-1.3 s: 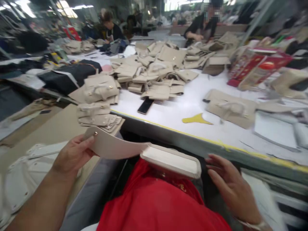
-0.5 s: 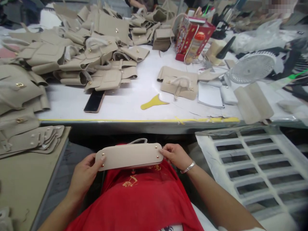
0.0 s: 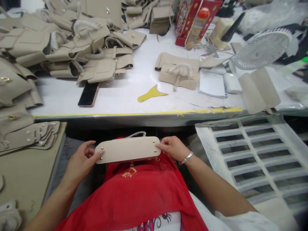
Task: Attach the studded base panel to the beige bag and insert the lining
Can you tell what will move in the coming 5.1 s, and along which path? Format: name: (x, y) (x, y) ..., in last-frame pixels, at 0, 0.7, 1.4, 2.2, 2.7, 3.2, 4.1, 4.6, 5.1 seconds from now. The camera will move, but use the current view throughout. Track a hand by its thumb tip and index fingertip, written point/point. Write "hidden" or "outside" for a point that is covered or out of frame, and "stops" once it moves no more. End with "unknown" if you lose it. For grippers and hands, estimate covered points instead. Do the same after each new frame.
studded beige base panel: (128, 150) (127, 151) (126, 151) (124, 150) (126, 150) (125, 150) (118, 150) (118, 151) (120, 152)
beige bag with handle: (131, 162) (132, 163) (131, 163) (125, 162) (127, 162) (126, 162) (119, 160) (119, 162) (121, 163)
left hand: (103, 150)/(95, 142) (155, 158)/(154, 141) (157, 159)/(156, 140) (90, 150)/(92, 156) (94, 150)/(94, 156) (95, 151)/(91, 156) (93, 153)/(90, 158) stops
right hand: (157, 145)/(162, 150) (157, 146)/(163, 151) (158, 146)/(164, 151) (151, 146)/(159, 152) (150, 146)/(159, 152) (148, 144)/(159, 146) (95, 163)/(96, 145) stops

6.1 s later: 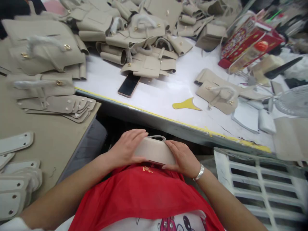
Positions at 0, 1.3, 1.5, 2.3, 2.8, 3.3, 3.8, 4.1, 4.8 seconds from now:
studded beige base panel: (152, 151) (159, 154) (159, 153) (158, 151) (159, 152) (157, 152) (156, 153) (155, 153) (157, 155)
beige bag with handle: (152, 163) (158, 166) (158, 165) (157, 163) (158, 164) (156, 165) (155, 166) (153, 166) (155, 168)
left hand: (143, 157)/(145, 137) (153, 168)/(154, 143) (152, 168)/(154, 143) (156, 162)/(153, 141) (156, 160)/(152, 142) (147, 148)/(145, 139) (144, 146)/(142, 140) (144, 147)/(142, 140) (138, 147)/(139, 139)
right hand: (164, 168)/(165, 143) (164, 168)/(165, 145) (164, 169)/(166, 145) (163, 163)/(165, 142) (163, 155)/(168, 145) (173, 152)/(175, 146) (171, 152)/(170, 145) (164, 155)/(167, 146) (144, 148)/(151, 144)

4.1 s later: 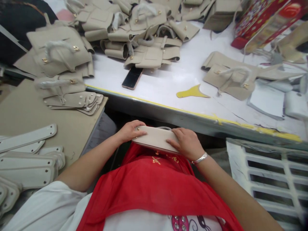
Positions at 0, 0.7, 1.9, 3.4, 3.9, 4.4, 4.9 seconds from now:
studded beige base panel: (158, 139) (160, 141) (158, 139) (161, 136) (165, 136) (166, 137) (166, 139)
beige bag with handle: (157, 151) (159, 153) (157, 150) (172, 145) (166, 146) (167, 147) (167, 151)
left hand: (147, 133)/(146, 128) (141, 133)/(143, 126) (136, 130)/(135, 126) (175, 145)/(179, 134) (177, 151)/(179, 132) (185, 152)/(183, 134) (185, 157)/(188, 136)
right hand: (166, 140)/(171, 132) (147, 134)/(155, 131) (189, 140)/(184, 136) (179, 144)/(181, 151) (197, 142)/(195, 149) (198, 143)/(199, 152) (196, 145)/(199, 153)

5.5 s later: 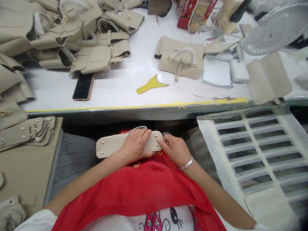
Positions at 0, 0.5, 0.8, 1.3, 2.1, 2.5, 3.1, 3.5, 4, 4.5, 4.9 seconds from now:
studded beige base panel: (129, 144) (129, 143) (129, 143) (127, 145) (121, 145) (122, 143) (121, 143) (123, 142) (123, 145) (119, 148) (119, 148)
beige bag with handle: (132, 157) (132, 154) (133, 155) (128, 157) (121, 155) (122, 153) (121, 153) (123, 151) (124, 157) (121, 160) (121, 161)
left hand: (154, 153)/(152, 132) (154, 151)/(153, 132) (146, 147)/(144, 132) (101, 138)/(98, 135) (88, 146)/(89, 150) (91, 146)/(91, 150) (93, 145)/(93, 150) (93, 146)/(92, 150) (92, 147)/(91, 150) (87, 148)/(91, 151) (91, 148)/(89, 151)
right hand: (160, 140)/(164, 146) (160, 139)/(165, 145) (158, 138)/(162, 134) (136, 139)/(137, 134) (99, 146)/(103, 139) (99, 158)/(98, 138) (96, 158)/(99, 138) (96, 155)/(100, 139) (102, 144)/(106, 138) (98, 143)/(104, 141) (96, 144)/(103, 142)

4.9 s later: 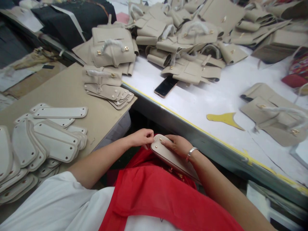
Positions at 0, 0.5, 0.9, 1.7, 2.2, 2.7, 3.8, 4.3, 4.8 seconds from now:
studded beige base panel: (179, 159) (175, 155) (174, 154) (177, 154) (183, 160) stops
beige bag with handle: (176, 171) (172, 166) (171, 164) (174, 165) (179, 172) stops
left hand: (156, 141)/(152, 141) (152, 141)/(151, 142) (152, 141)/(151, 140) (158, 139)/(152, 139) (162, 142)/(153, 141) (162, 145)/(154, 144) (162, 142)/(153, 143) (160, 141)/(151, 141) (159, 144)/(150, 142)
right hand: (162, 141)/(161, 141) (161, 140)/(160, 139) (159, 139)/(156, 130) (169, 141)/(169, 139) (197, 161)/(193, 157) (229, 179)/(210, 171) (202, 167)/(207, 157) (201, 164)/(199, 156) (167, 151)/(172, 142)

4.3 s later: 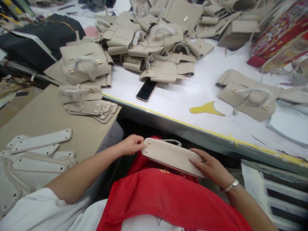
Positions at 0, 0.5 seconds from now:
right hand: (191, 158)/(189, 151) (157, 154)/(161, 143)

